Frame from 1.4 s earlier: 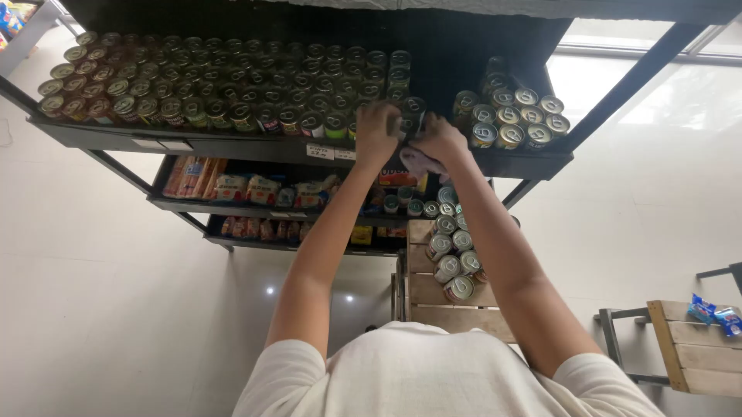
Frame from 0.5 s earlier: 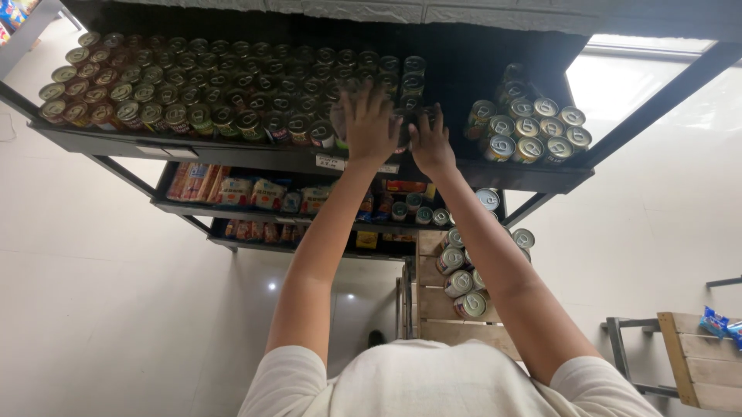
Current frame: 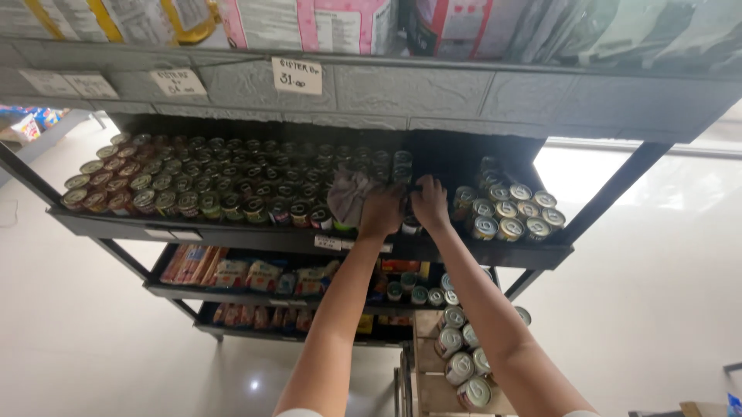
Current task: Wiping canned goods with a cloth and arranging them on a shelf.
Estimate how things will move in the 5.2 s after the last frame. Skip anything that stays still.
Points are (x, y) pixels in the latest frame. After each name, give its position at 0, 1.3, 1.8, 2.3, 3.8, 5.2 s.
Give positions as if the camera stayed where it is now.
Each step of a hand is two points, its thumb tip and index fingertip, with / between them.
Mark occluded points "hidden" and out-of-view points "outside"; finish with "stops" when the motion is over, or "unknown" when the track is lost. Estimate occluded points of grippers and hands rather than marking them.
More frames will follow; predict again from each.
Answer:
purple cleaning cloth: (348, 195) (348, 195) (398, 184) (534, 302) (610, 329) (629, 330)
pull-tab can: (412, 191) (414, 159) hidden hidden hidden hidden
green and white label can: hidden hidden hidden hidden (576, 387) (565, 337)
left hand: (403, 205)/(402, 192) (406, 191)/(404, 178) (394, 191)/(385, 180) (536, 345)/(512, 311) (576, 356)/(582, 359) (539, 318)/(563, 331)
right hand: (416, 194)/(417, 185) (408, 170)/(420, 164) (457, 202)/(465, 189) (538, 300)/(529, 290) (600, 335)/(601, 340) (605, 330)/(609, 334)

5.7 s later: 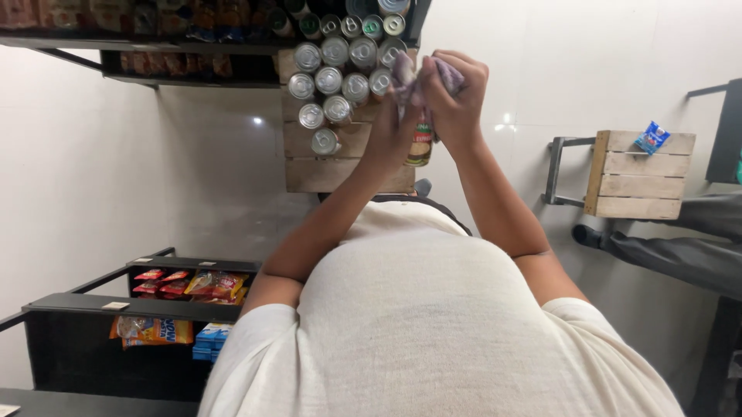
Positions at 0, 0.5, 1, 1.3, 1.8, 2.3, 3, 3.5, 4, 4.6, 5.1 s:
purple cleaning cloth: (422, 79) (399, 53) (357, 71) (334, 64) (401, 26) outside outside outside outside (477, 50) (423, 65)
green and white label can: (420, 137) (365, 85) (324, 72) (353, 64) (363, 40) outside outside outside hidden hidden hidden
left hand: (417, 101)/(418, 97) (368, 79)/(357, 47) (322, 58)/(325, 33) (322, 63)/(341, 40) (382, 60)/(364, 6) outside outside outside outside (395, 88)/(382, 59) (374, 117)/(336, 83)
right hand: (421, 66)/(426, 92) (385, 88)/(396, 49) (342, 101)/(349, 62) (324, 98)/(332, 56) outside/(403, 43) outside outside outside outside (493, 42)/(491, 31) (439, 54)/(436, 37)

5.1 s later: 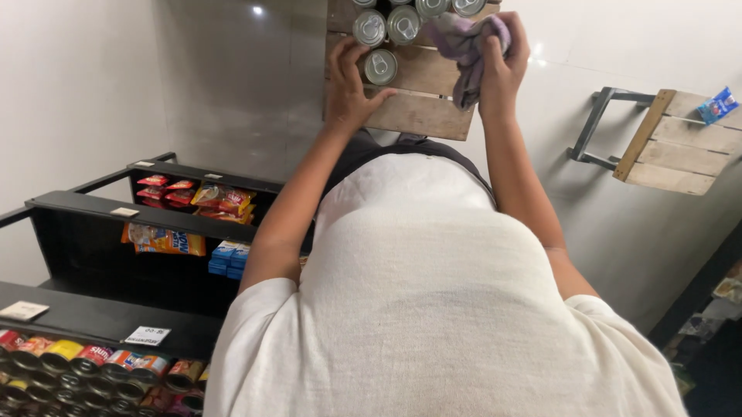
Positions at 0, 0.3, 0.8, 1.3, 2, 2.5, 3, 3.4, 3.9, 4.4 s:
purple cleaning cloth: (466, 49) (439, 62) (410, 59) (442, 72) (375, 56) (424, 4) outside (434, 11) outside outside
blue and orange label tuna can: (379, 66) (377, 79) (396, 110) (411, 132) (360, 33) (394, 93) (361, 78) (364, 66) outside outside
left hand: (398, 90)/(364, 47) (392, 96)/(370, 62) (385, 68)/(407, 71) (418, 79)/(435, 114) outside/(405, 13) (403, 21)/(430, 23) (406, 30)/outside outside outside outside
right hand: (486, 40)/(488, 20) (459, 51)/(453, 39) (396, 53)/(412, 64) (422, 68)/(429, 86) (369, 70)/(376, 62) (398, 8)/(401, 9) outside outside outside outside

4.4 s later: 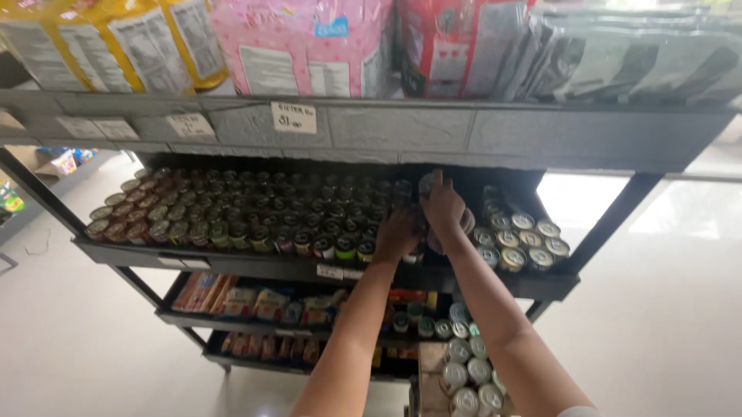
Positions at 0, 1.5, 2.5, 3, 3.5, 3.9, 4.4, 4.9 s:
purple cleaning cloth: (450, 229) (517, 339) (489, 337) (457, 331) (463, 336) (438, 344) (448, 321) (450, 288)
blue and green label tuna can: (465, 401) hidden (426, 369) (456, 368) (441, 330) (433, 323) (462, 358) (457, 309)
left hand: (424, 234)/(416, 215) (490, 346)/(480, 331) (420, 374)/(413, 355) (452, 347)/(454, 349) (438, 345)/(449, 345) (435, 336)/(440, 329) (467, 345)/(466, 341) (484, 345)/(453, 293)
right hand: (424, 197)/(439, 171) (523, 320)/(545, 315) (497, 320)/(498, 311) (452, 324)/(460, 331) (433, 364)/(439, 363) (441, 352)/(443, 336) (468, 310)/(467, 325) (481, 308)/(462, 297)

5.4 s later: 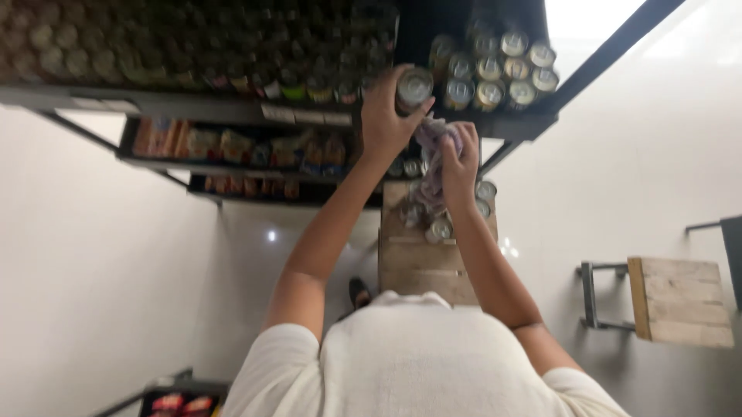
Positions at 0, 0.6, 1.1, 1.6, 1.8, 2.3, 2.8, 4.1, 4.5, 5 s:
purple cleaning cloth: (436, 160) (420, 144) (434, 172) (486, 184) (479, 185) (451, 198) (412, 196) (377, 206) (408, 195) (434, 186)
blue and green label tuna can: (413, 89) (392, 103) (399, 59) stops
blue and white label tuna can: (388, 183) (388, 183) (388, 183) (388, 183) (388, 183) (387, 186) (410, 224) (357, 194) (396, 176) (423, 202)
left hand: (430, 101)/(410, 69) (410, 116)/(397, 88) (433, 188)/(428, 170) (421, 229)/(414, 195) (425, 218)/(388, 181) (398, 200)/(375, 181) (396, 202)/(412, 214) (340, 195)/(370, 187) (381, 178)/(399, 181) (440, 226)/(433, 196)
right hand: (445, 139)/(443, 129) (430, 135)/(437, 115) (425, 184)/(432, 164) (505, 179)/(498, 187) (483, 186)/(511, 160) (459, 203)/(467, 175) (398, 189)/(411, 188) (380, 237)/(360, 230) (396, 218)/(384, 210) (415, 194)/(418, 186)

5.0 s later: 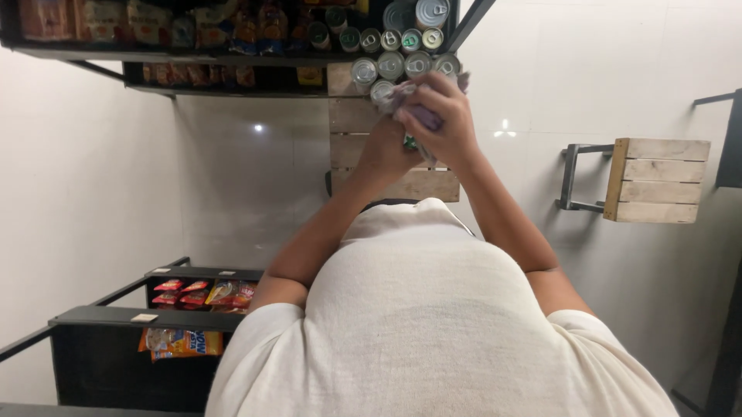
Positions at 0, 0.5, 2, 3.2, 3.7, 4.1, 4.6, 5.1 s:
purple cleaning cloth: (423, 107) (433, 76) outside outside (464, 103) (485, 82) (420, 81) (425, 87)
blue and white label tuna can: (410, 137) (382, 113) outside outside outside hidden hidden hidden
blue and green label tuna can: (415, 129) (415, 129) (415, 129) (415, 129) (415, 129) (415, 129) (403, 111) (390, 99)
left hand: (430, 154)/(422, 117) (395, 121)/(393, 97) outside outside (427, 153)/(417, 104) (416, 128)/(388, 92) (403, 117)/(403, 98) (399, 94)/(402, 93)
right hand: (400, 118)/(403, 108) (464, 59)/(461, 37) outside outside (465, 92)/(482, 72) (497, 67)/(514, 59) (425, 105)/(424, 71) (424, 63)/(425, 52)

